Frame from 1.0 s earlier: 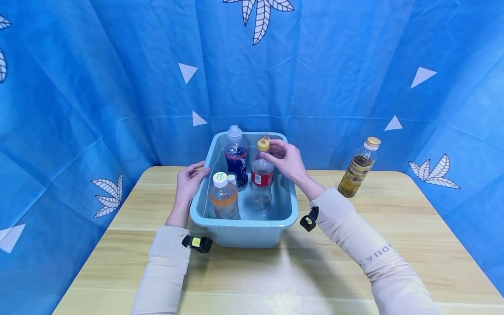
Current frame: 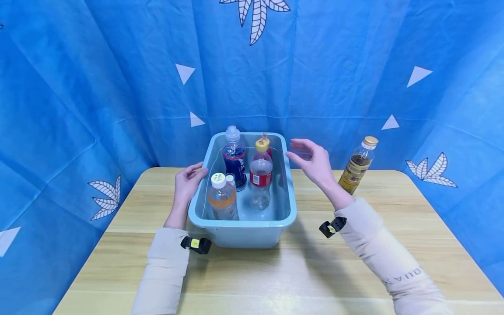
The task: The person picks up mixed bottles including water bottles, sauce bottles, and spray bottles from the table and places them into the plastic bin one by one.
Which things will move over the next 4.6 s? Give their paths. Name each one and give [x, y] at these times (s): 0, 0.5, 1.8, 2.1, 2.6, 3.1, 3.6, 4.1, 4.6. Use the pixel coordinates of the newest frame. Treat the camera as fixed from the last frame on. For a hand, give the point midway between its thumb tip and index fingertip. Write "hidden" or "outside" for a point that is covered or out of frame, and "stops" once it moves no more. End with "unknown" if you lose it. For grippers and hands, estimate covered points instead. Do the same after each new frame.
right hand: [287, 147] [307, 150] [363, 140] [368, 137] [369, 137] [367, 140] stops

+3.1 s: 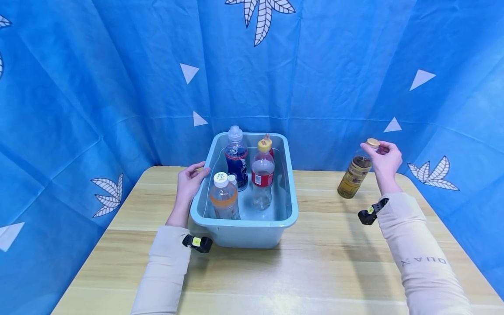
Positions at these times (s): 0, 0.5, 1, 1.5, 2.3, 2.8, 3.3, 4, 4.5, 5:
amber liquid bottle with gold cap: [357, 171] [357, 171] [357, 171] [356, 172] [351, 171] [343, 169] [337, 166] [326, 156] [315, 148] [294, 151]
right hand: [370, 142] [368, 143] [368, 142] [367, 142] [360, 140] [352, 136] [344, 130] [333, 111] [322, 99] [293, 101]

